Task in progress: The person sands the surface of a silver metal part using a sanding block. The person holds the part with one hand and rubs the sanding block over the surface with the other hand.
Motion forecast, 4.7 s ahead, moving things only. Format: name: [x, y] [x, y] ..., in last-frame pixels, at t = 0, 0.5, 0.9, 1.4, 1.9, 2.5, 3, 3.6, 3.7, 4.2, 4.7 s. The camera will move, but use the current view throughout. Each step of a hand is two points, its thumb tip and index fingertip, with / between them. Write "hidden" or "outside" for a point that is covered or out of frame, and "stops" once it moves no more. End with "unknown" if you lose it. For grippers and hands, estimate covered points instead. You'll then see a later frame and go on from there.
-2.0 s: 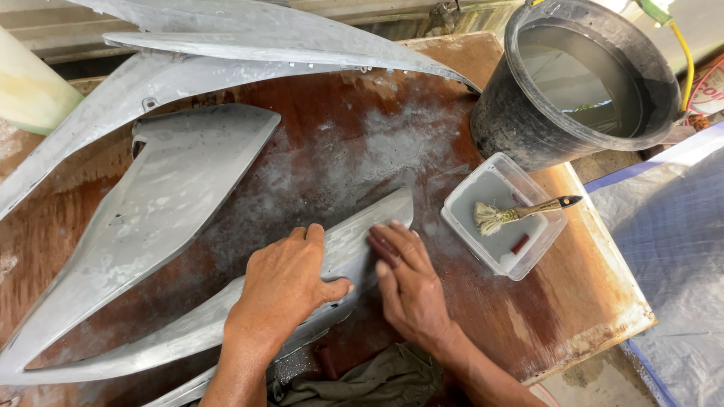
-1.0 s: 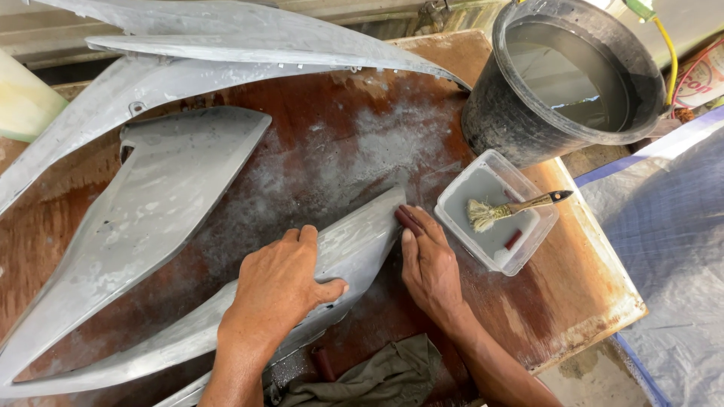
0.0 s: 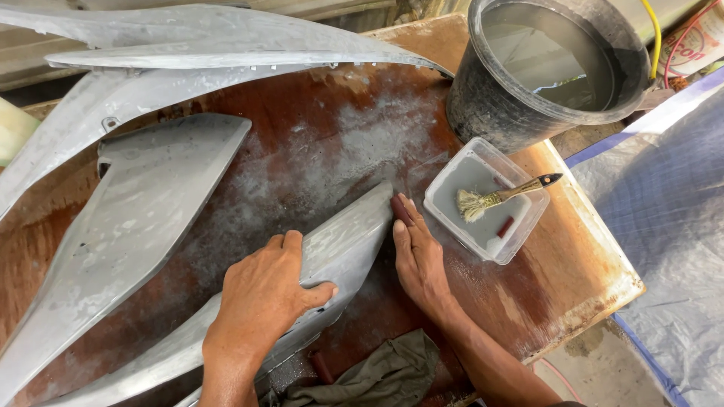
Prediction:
silver forked fairing panel: [318, 254] [316, 255] [309, 257] [288, 268] stops
dark red sanding block: [402, 210] [374, 231] [353, 244] [359, 234] [330, 241] [301, 259] [292, 270] [300, 265] [318, 251] [320, 239] [308, 230]
left hand: [332, 290]/[291, 263] [323, 289]/[288, 252] [320, 289]/[286, 247] [302, 304]/[264, 262] [307, 304]/[262, 252] stops
right hand: [397, 227]/[392, 204] [370, 247]/[363, 215] [352, 259]/[337, 234] [359, 248]/[342, 225] [337, 255]/[311, 245] [313, 276]/[286, 268] [305, 287]/[279, 283] [314, 277]/[288, 275] [328, 267]/[306, 261] [331, 252]/[307, 245] [316, 241]/[295, 238]

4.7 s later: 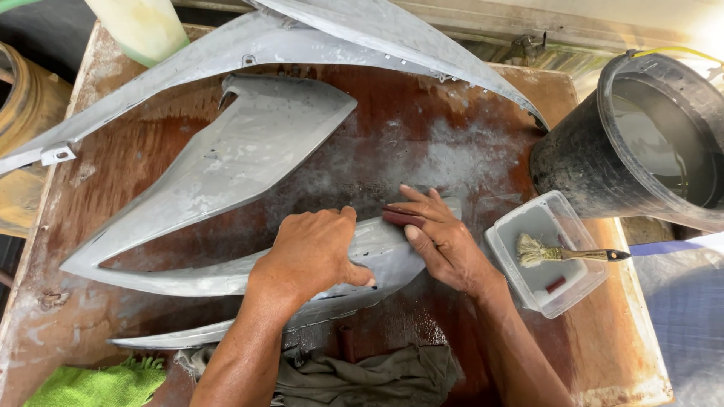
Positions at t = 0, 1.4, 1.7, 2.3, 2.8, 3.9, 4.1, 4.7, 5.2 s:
silver forked fairing panel: [361, 244] [373, 249] [372, 250] [373, 249] [372, 249] [368, 246] [370, 244] [359, 243] [328, 258]
dark red sanding block: [403, 217] [442, 199] [445, 198] [450, 197] [458, 195] [417, 206] [410, 207] [376, 212] [401, 210]
left hand: [373, 284]/[344, 220] [379, 283]/[351, 227] [374, 285]/[345, 252] [376, 285]/[345, 252] [377, 286]/[345, 253] [378, 282]/[348, 224] [377, 281]/[350, 222] [371, 273]/[342, 218] [305, 288]/[270, 248]
right hand: [408, 229]/[386, 220] [448, 193]/[467, 219] [455, 193]/[449, 205] [461, 194]/[454, 204] [466, 191]/[466, 207] [426, 205]/[449, 228] [413, 206]/[436, 229] [383, 214]/[406, 234] [406, 209]/[431, 234]

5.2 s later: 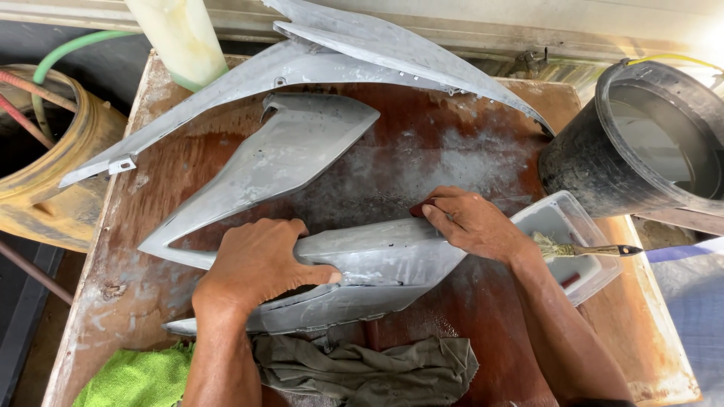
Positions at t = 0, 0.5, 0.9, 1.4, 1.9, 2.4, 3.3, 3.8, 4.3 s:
silver forked fairing panel: [353, 253] [351, 253] [350, 254] [345, 258] [354, 253] [349, 260] [364, 261] [363, 265] [360, 269]
dark red sanding block: [420, 209] [373, 216] [342, 220] [325, 222] [371, 218] [354, 232] [404, 230] [434, 224] [464, 216]
left hand: [334, 279]/[300, 245] [335, 286]/[306, 245] [338, 288]/[308, 243] [338, 289]/[307, 242] [336, 284]/[307, 246] [340, 288]/[304, 254] [359, 285]/[346, 231] [354, 286]/[349, 234] [356, 286]/[338, 236]
right hand: [424, 207]/[448, 231] [379, 217]/[395, 240] [350, 224]/[373, 240] [333, 230]/[357, 244] [378, 226]/[399, 246] [359, 247]/[360, 248] [406, 250]/[393, 229] [435, 236]/[423, 222] [466, 227]/[454, 228]

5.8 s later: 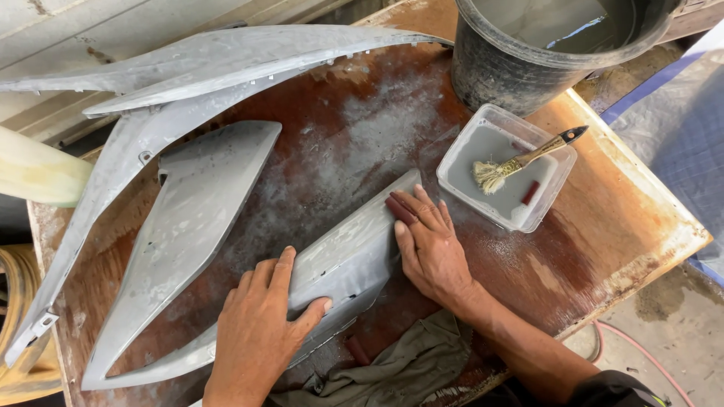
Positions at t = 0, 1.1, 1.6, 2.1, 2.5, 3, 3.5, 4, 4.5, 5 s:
silver forked fairing panel: [319, 278] [330, 275] [313, 271] [313, 271] [313, 271] [313, 271] [313, 271] [326, 286] [328, 293] [332, 289]
dark red sanding block: [400, 210] [405, 217] [489, 148] hidden hidden hidden [442, 196] [383, 232] [390, 226] [376, 239]
left hand: [327, 304]/[288, 257] [369, 296]/[334, 245] [477, 244]/[460, 203] [485, 204]/[471, 180] [486, 203]/[469, 182] [481, 200]/[468, 193] [390, 244]/[376, 216] [329, 305]/[287, 277] [334, 313]/[291, 287] [334, 308]/[291, 283]
right hand: [397, 228]/[392, 206] [407, 237]/[395, 215] [480, 163]/[490, 165] [480, 178]/[472, 162] [475, 175]/[473, 162] [476, 172]/[475, 165] [434, 215]/[446, 218] [380, 260]/[374, 226] [385, 245]/[380, 226] [379, 257]/[363, 234]

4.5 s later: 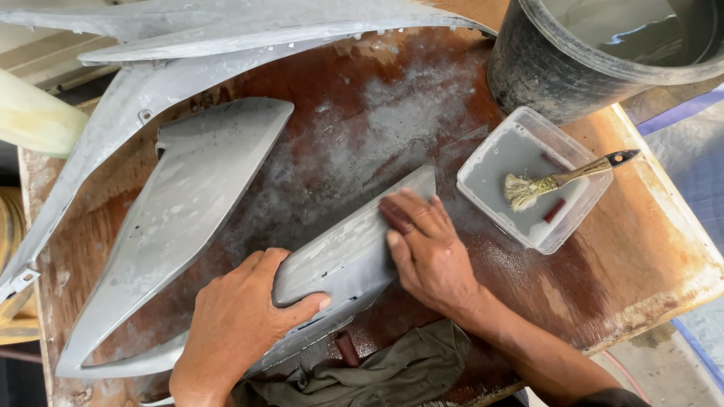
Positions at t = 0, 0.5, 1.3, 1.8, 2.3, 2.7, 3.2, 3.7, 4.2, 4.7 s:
silver forked fairing panel: [319, 272] [323, 269] [328, 263] stops
dark red sanding block: [396, 215] [379, 227] [357, 238] [337, 249] [333, 261] [325, 268] [311, 286] [305, 294] [325, 264] [339, 251]
left hand: [325, 300]/[281, 265] [324, 294]/[282, 262] [327, 292]/[283, 258] [329, 291]/[285, 268] [334, 290]/[287, 271] [333, 291]/[288, 276] [317, 313]/[279, 247] [318, 318]/[279, 264] [325, 318]/[283, 254] [325, 318]/[286, 254]
right hand: [388, 235]/[384, 214] [379, 247]/[365, 220] [360, 258]/[342, 234] [340, 272]/[323, 249] [331, 283]/[323, 268] [325, 290]/[308, 264] [313, 310]/[292, 283] [307, 318]/[288, 291] [321, 286]/[316, 265] [336, 273]/[328, 251]

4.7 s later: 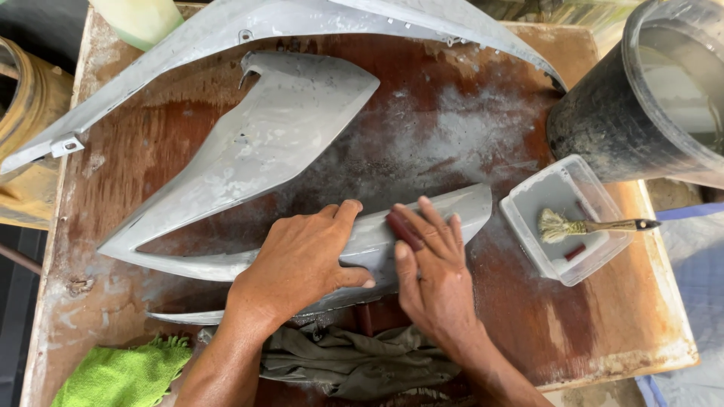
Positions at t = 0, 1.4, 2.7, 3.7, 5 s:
silver forked fairing panel: [359, 241] [369, 246] stops
dark red sanding block: [405, 230] [441, 214] [475, 212] [480, 209] [476, 192]
right hand: [399, 247]/[392, 227] [435, 230]/[428, 209] [469, 225]/[457, 215] [472, 220]/[460, 219] [477, 200]/[469, 212]

